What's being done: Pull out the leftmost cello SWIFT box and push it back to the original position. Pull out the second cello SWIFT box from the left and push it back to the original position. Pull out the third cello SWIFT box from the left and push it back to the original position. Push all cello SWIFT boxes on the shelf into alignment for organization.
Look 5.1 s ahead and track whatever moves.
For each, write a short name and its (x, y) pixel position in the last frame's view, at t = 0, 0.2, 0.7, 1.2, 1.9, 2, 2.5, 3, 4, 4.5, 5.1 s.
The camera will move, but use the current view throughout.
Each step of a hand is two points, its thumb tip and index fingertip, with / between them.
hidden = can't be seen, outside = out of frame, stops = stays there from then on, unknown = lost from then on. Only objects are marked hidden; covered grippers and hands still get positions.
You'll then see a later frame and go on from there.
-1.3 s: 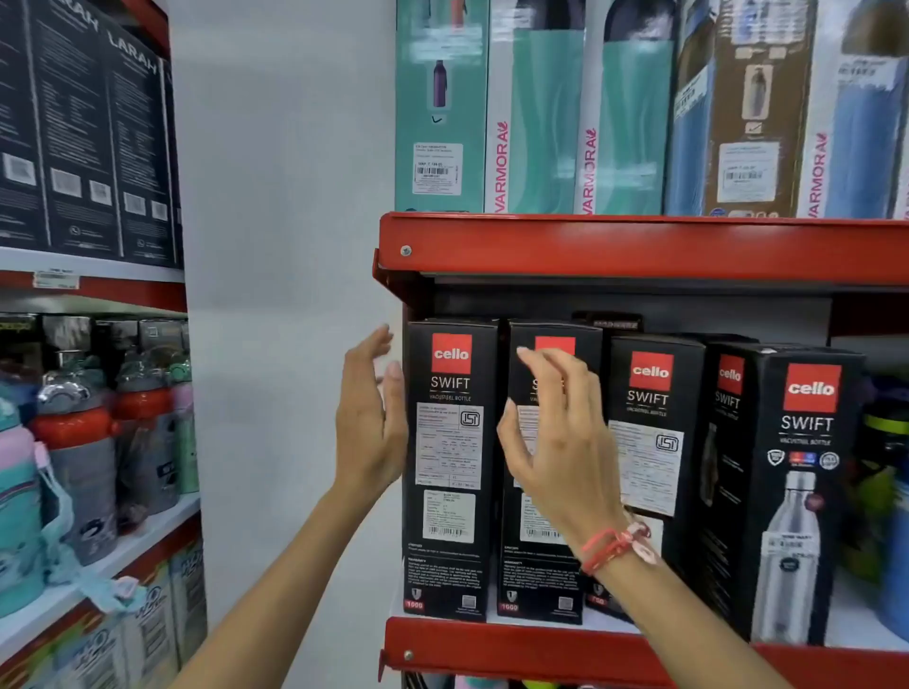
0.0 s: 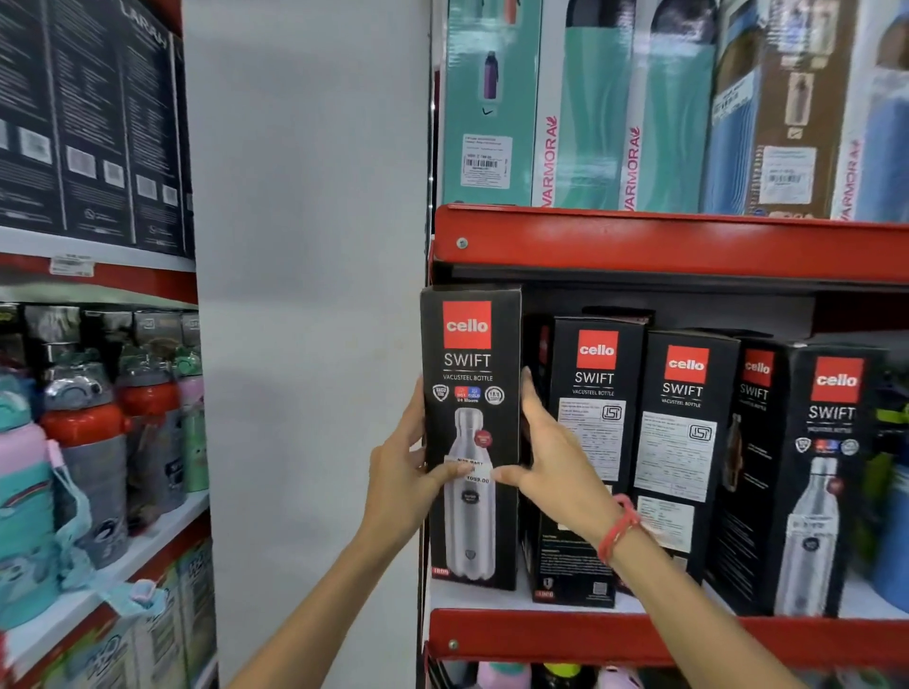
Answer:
black cello SWIFT bottle box: (472, 438) (485, 457) (486, 453) (486, 453) (486, 453) (486, 453) (486, 453) (486, 453) (486, 453) (486, 453) (501, 457)
black cello SWIFT bottle box: (585, 457) (585, 457) (582, 452) (631, 444) (586, 452) stops
black cello SWIFT bottle box: (679, 462) (679, 462) (679, 462) (679, 462) (679, 462) (676, 463) (689, 464) (725, 442) (678, 457) stops
left hand: (470, 466)/(432, 378) (482, 481)/(442, 397) (484, 470)/(440, 414) (582, 482)/(534, 414) (577, 488)/(533, 418) (576, 488)/(531, 418) (572, 489)/(546, 425) (710, 483)/(632, 398) (673, 487)/(624, 418) (493, 477)/(445, 445) (466, 556)/(452, 499)
right hand: (488, 471)/(521, 360) (506, 474)/(536, 381) (530, 464)/(621, 399) (610, 486)/(699, 377) (607, 462)/(626, 380) (637, 443)/(636, 391) (634, 465)/(735, 409) (729, 445)/(815, 350) (704, 447)/(739, 375) (556, 508)/(559, 457) (529, 570)/(545, 494)

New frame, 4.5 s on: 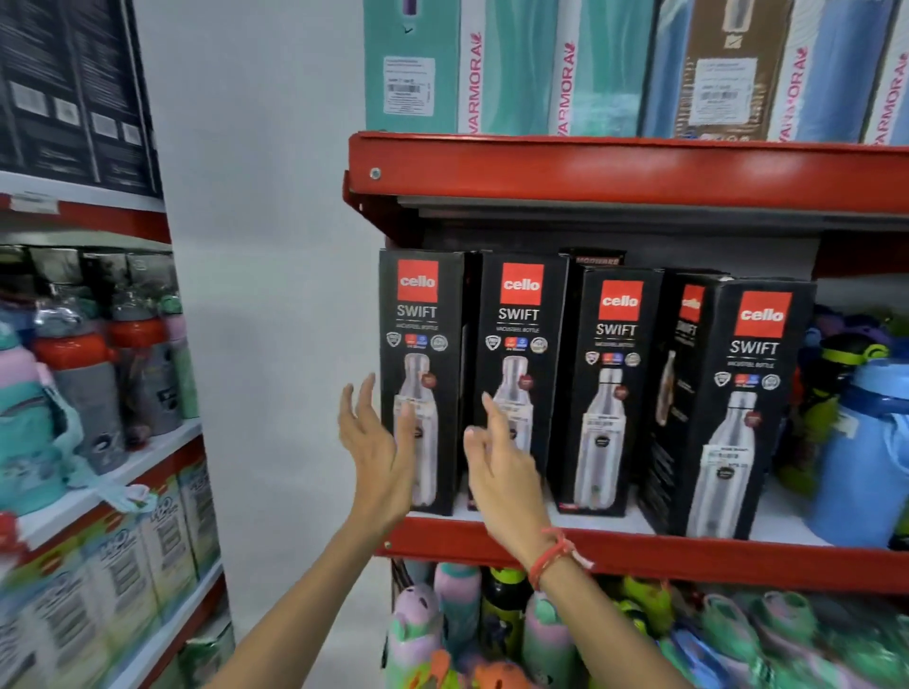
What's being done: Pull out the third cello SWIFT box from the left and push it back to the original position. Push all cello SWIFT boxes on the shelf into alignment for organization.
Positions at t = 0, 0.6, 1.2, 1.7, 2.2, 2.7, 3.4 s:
black cello SWIFT bottle box: (516, 378) (516, 378) (517, 382) (529, 389) stops
black cello SWIFT bottle box: (609, 391) (609, 391) (609, 391) (609, 391) (609, 391) (624, 396) (690, 418)
left hand: (407, 399)/(375, 372) (369, 463)/(372, 418) (523, 448)/(474, 428) (481, 465)/(464, 454) (590, 485)/(574, 453) (621, 453)/(581, 440) (604, 133)/(511, 20)
right hand: (468, 429)/(481, 386) (439, 481)/(461, 418) (537, 449)/(552, 425) (559, 470)/(567, 431) (628, 463)/(633, 437) (651, 463)/(657, 426) (704, 157)/(778, 59)

